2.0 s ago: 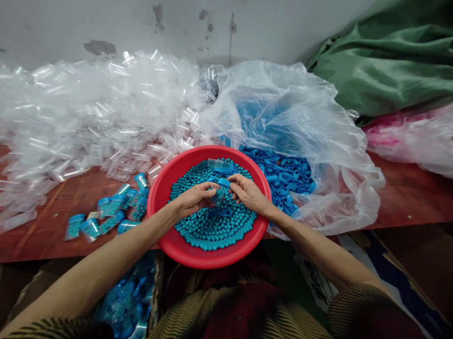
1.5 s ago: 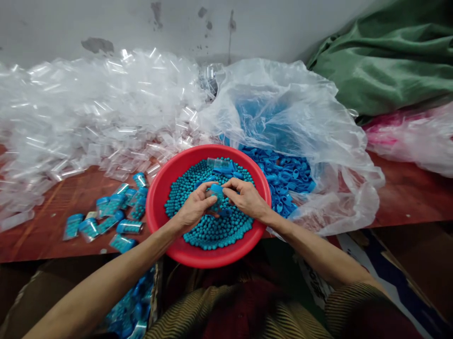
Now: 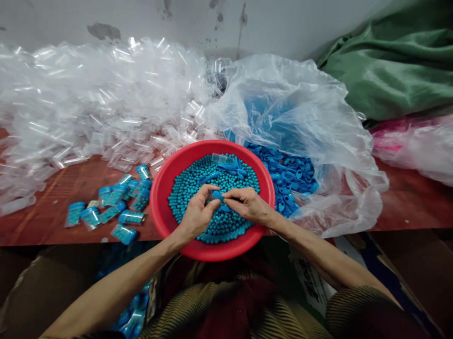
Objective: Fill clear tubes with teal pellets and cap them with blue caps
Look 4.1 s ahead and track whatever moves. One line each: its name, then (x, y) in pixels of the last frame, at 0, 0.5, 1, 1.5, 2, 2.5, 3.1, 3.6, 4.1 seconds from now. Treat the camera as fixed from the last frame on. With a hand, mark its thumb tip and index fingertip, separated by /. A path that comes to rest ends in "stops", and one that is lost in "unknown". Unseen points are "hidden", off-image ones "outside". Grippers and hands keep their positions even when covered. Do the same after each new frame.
clear plastic tube: (214, 203) (213, 200) (212, 204) (210, 198) (122, 205) (186, 198) (196, 209) (139, 206) (105, 202)
blue cap: (216, 195) (215, 192) (212, 196) (210, 187) (126, 194) (187, 189) (197, 201) (142, 199) (106, 194)
left hand: (221, 202)/(221, 192) (220, 200)/(216, 188) (224, 200)/(219, 193) (213, 189)/(211, 184) (137, 196)/(130, 189) (197, 198)/(191, 183) (204, 207)/(201, 197) (147, 204)/(142, 192) (115, 191)/(105, 182)
right hand: (225, 202)/(221, 205) (223, 191)/(219, 178) (205, 223)/(208, 186) (207, 211)/(210, 176) (221, 215)/(220, 208) (186, 222)/(182, 181) (200, 228)/(196, 192) (197, 220)/(187, 191) (163, 214)/(144, 198)

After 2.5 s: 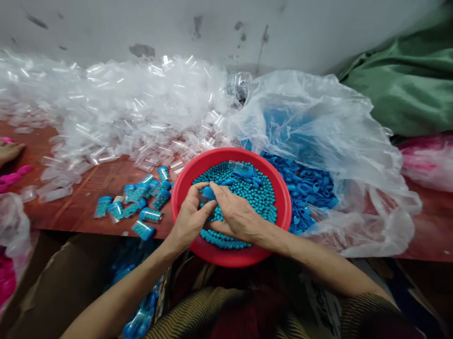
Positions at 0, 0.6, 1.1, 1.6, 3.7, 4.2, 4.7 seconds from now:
clear plastic tube: (207, 201) (215, 212) (163, 204) (129, 198) hidden hidden hidden
blue cap: (208, 192) (216, 205) (166, 198) (131, 191) hidden hidden hidden
bunch of filled, capped tubes: (139, 201) (139, 201) (139, 201) (142, 202) (107, 274) hidden hidden
clear plastic tube: (236, 167) (236, 167) (236, 167) (236, 167) hidden (224, 162) (228, 167)
left hand: (217, 201)/(211, 186) (223, 211)/(220, 201) (170, 203)/(166, 192) (139, 189)/(131, 180) (86, 244)/(78, 231) (152, 165)/(149, 159) unknown
right hand: (204, 223)/(204, 184) (217, 231)/(215, 195) (214, 223)/(206, 194) (183, 214)/(169, 198) (112, 262)/(113, 261) (216, 152)/(216, 155) (222, 155)/(218, 158)

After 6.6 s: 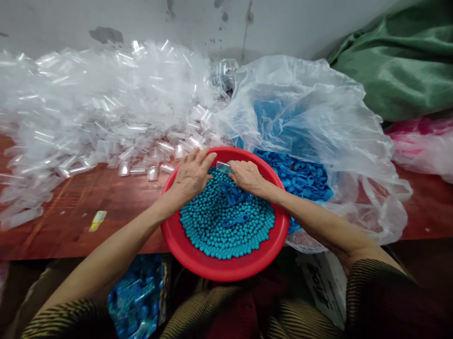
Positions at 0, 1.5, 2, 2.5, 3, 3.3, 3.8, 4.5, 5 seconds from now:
clear plastic tube: (223, 168) (209, 189) (209, 189) (209, 189) hidden hidden hidden hidden hidden
handful of clear tubes: hidden (177, 146) (182, 153) (176, 133) (206, 168) (210, 189) (205, 180) stops
right hand: (230, 174)/(228, 170) (209, 146)/(205, 147) (180, 147)/(181, 144) (179, 130)/(178, 118) (207, 159)/(205, 151) (216, 177)/(211, 165) (222, 229)/(217, 230) (222, 215)/(219, 210) (220, 205)/(222, 212)

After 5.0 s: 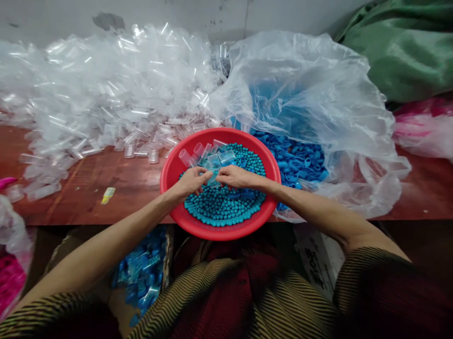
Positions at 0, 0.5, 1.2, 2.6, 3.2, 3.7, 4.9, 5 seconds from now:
clear plastic tube: (213, 178) (217, 196) (226, 176) hidden (222, 183) (214, 186) stops
blue cap: hidden hidden hidden (245, 171) (237, 174) (246, 183) (224, 176) (223, 177)
left hand: (212, 172)/(211, 175) (217, 203)/(214, 201) (231, 174)/(230, 172) unknown
right hand: (216, 180)/(218, 187) (237, 172)/(237, 177) (241, 170)/(234, 167) (247, 166)/(241, 165) (241, 180)/(242, 175) (247, 182)/(243, 186) (229, 176)/(234, 186) (226, 178)/(232, 188)

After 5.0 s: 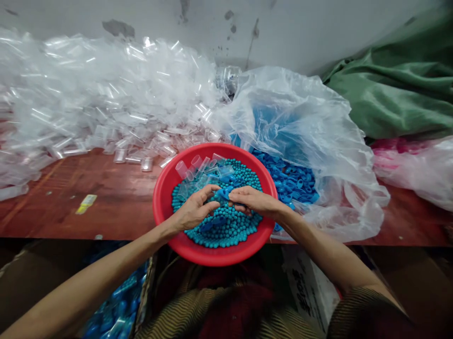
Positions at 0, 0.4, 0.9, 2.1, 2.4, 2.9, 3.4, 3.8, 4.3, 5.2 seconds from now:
clear plastic tube: (215, 202) (217, 203) (215, 205) (210, 197) (210, 198) (207, 200) (139, 191) (140, 181) stops
blue cap: (223, 195) (224, 198) (221, 198) (212, 189) (212, 189) (207, 191) (142, 179) (140, 177) stops
clear plastic tube: hidden hidden hidden hidden hidden hidden hidden (192, 186) (204, 190) (220, 196)
left hand: (221, 203)/(223, 193) (223, 206)/(227, 189) (220, 204)/(226, 194) (216, 197)/(216, 183) (216, 197)/(217, 182) (213, 194)/(213, 188) (148, 183)/(141, 174) (151, 174)/(150, 165) (207, 195)/(205, 191) (232, 197)/(224, 195)
right hand: (227, 196)/(231, 207) (227, 204)/(234, 213) (222, 201)/(229, 212) (214, 199)/(211, 186) (204, 213)/(213, 183) (199, 215)/(208, 191) (223, 211)/(221, 203) (199, 198)/(195, 197) (208, 190)/(203, 188) (239, 214)/(233, 209)

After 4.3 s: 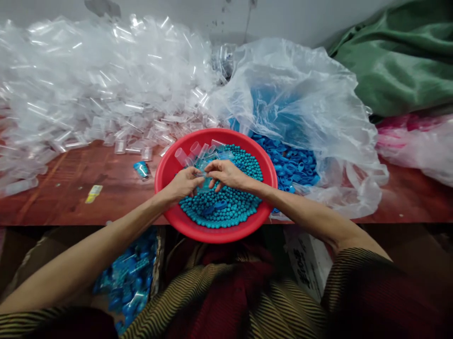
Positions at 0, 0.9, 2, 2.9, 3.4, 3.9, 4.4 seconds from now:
clear plastic tube: (203, 176) (220, 181) (216, 186) stops
blue cap: hidden (231, 193) (227, 173) (222, 176) (223, 177) stops
left hand: (206, 181)/(205, 177) (231, 182)/(224, 180) (225, 181)/(218, 182) (223, 182)/(221, 170) (224, 184)/(223, 171) stops
right hand: (208, 176)/(203, 174) (239, 198)/(233, 193) (227, 183)/(231, 182) (227, 178)/(233, 185) (228, 180)/(235, 187) (228, 183)/(233, 188) (228, 186)/(228, 189)

